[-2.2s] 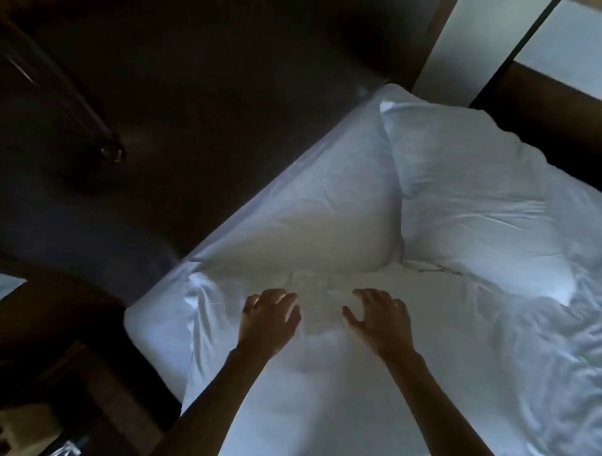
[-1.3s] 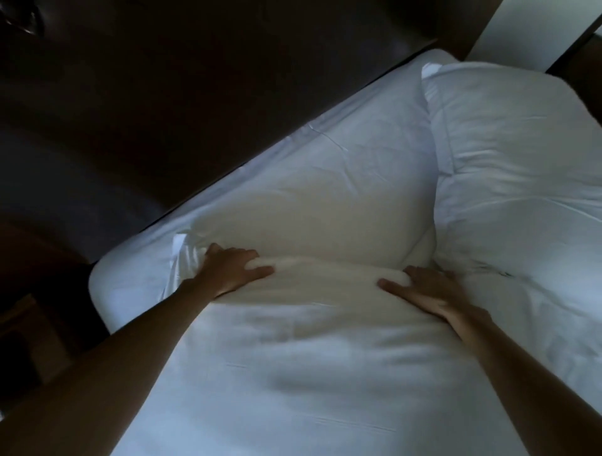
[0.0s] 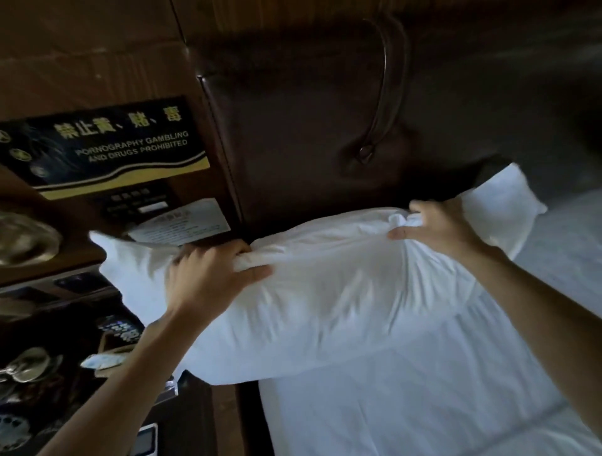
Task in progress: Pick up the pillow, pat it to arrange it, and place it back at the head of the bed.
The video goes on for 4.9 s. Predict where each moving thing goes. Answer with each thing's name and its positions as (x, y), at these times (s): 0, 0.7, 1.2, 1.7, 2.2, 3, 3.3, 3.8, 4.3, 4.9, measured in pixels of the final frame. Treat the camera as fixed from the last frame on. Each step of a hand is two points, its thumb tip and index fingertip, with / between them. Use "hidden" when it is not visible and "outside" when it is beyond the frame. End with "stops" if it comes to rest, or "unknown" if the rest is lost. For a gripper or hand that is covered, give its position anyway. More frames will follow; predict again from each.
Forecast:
white pillow: (325, 291) (317, 284) (318, 283) (339, 287) (341, 294) (336, 285) (332, 283) (328, 276) (356, 320) (356, 320)
left hand: (270, 263)/(248, 252) (216, 261)/(194, 253) (297, 301)/(305, 267) (251, 283)/(256, 250) (317, 308)/(333, 282) (347, 346)/(355, 342) (314, 340)/(329, 331) (331, 373)/(334, 354) (294, 350)/(295, 342) unknown
right hand: (389, 234)/(425, 223) (467, 194)/(499, 195) (351, 270)/(347, 242) (478, 229)/(477, 206) (377, 299)/(373, 273) (377, 353)/(361, 345) (418, 342)/(405, 324) (386, 363)/(372, 340) (464, 317)/(469, 308) unknown

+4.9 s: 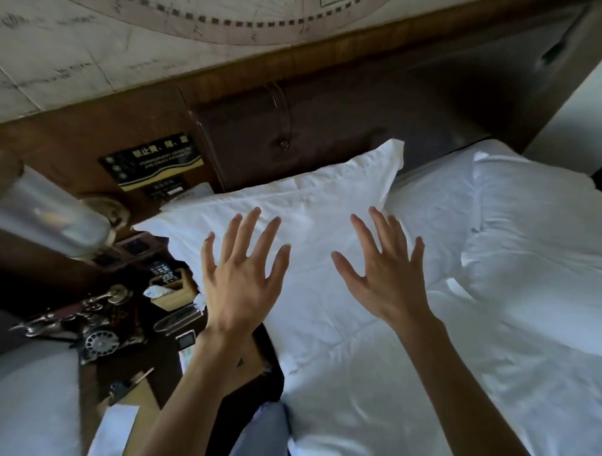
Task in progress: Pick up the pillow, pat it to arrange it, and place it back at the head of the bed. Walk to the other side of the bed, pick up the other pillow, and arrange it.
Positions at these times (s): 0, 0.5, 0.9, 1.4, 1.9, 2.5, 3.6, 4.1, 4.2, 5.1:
left hand: (283, 248)/(273, 221) (298, 264)/(302, 248) (421, 402)/(429, 371) unknown
right hand: (335, 254)/(354, 216) (332, 287)/(372, 266) outside unknown

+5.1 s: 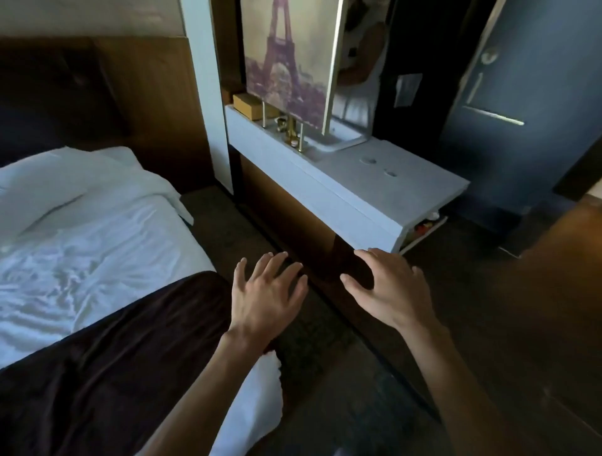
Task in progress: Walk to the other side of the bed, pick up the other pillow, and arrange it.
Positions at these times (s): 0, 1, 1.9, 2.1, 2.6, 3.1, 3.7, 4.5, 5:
white pillow: (47, 188) (47, 188) (47, 188) (47, 188) (47, 188) (33, 202) (39, 192) (29, 140) (47, 122)
left hand: (304, 276)/(301, 262) (196, 137)/(189, 144) (70, 100)/(64, 106) (42, 103)/(36, 110) outside outside outside outside (6, 112)/outside
right hand: (343, 274)/(354, 250) (216, 122)/(210, 120) (90, 91)/(84, 90) (56, 88)/(53, 94) (9, 136)/(10, 141) (11, 170)/(21, 177) (23, 161)/(27, 170) (24, 111)/(30, 116) (42, 101)/(52, 102)

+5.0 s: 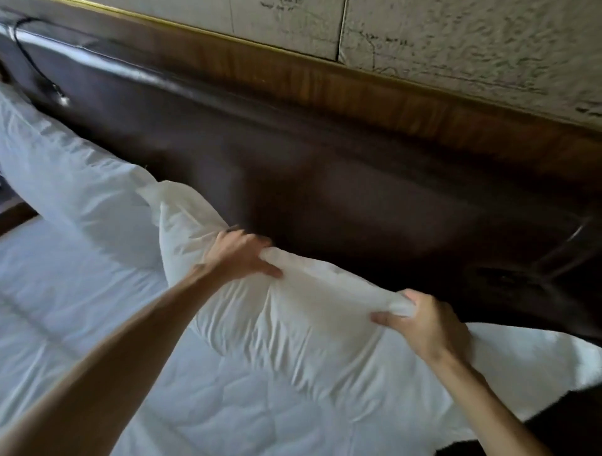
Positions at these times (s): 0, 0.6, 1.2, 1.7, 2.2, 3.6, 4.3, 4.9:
white pillow: (334, 338) (349, 345) (335, 333) (339, 333) (338, 332) (349, 338) (323, 321) (306, 313)
left hand: (283, 273)/(272, 249) (313, 287)/(322, 273) (247, 253)/(245, 245) (256, 258)/(257, 241) (259, 297)/(263, 273) (300, 280)/(298, 255) (250, 230)/(237, 230) (223, 229)/(228, 215)
right hand: (366, 315)/(392, 311) (338, 316)/(341, 294) (417, 327)/(426, 325) (416, 323)/(416, 309) (394, 347)/(402, 320) (368, 324)/(391, 299) (400, 303)/(412, 320) (368, 285)/(372, 279)

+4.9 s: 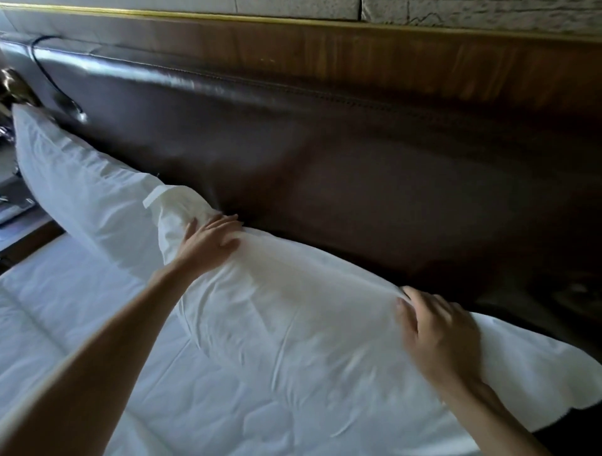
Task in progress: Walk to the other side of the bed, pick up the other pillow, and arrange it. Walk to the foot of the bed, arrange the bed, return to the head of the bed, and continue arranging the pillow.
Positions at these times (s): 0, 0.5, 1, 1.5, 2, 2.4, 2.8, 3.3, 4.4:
white pillow: (334, 334) (337, 337) (327, 328) (228, 322) stops
left hand: (236, 237)/(242, 222) (231, 251)/(237, 232) (231, 265)/(233, 260) unknown
right hand: (410, 299)/(414, 292) (434, 353)/(446, 316) (467, 336)/(462, 329) unknown

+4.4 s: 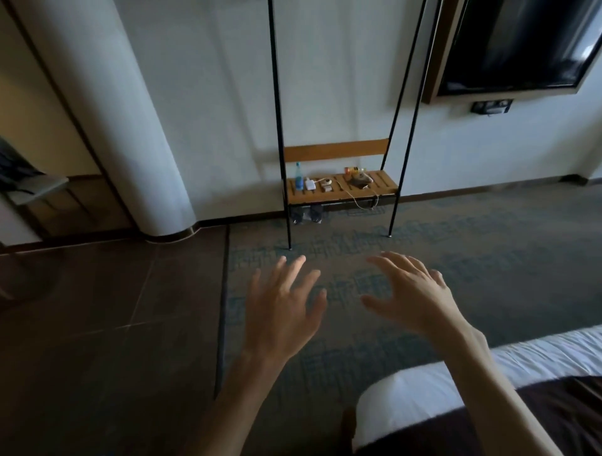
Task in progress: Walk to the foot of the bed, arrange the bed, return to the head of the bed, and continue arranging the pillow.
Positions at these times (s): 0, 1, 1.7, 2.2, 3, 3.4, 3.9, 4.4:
left hand: (319, 289)/(314, 275) (468, 152)/(469, 152) outside outside outside outside unknown
right hand: (357, 295)/(366, 249) (488, 159)/(500, 155) outside outside outside outside unknown

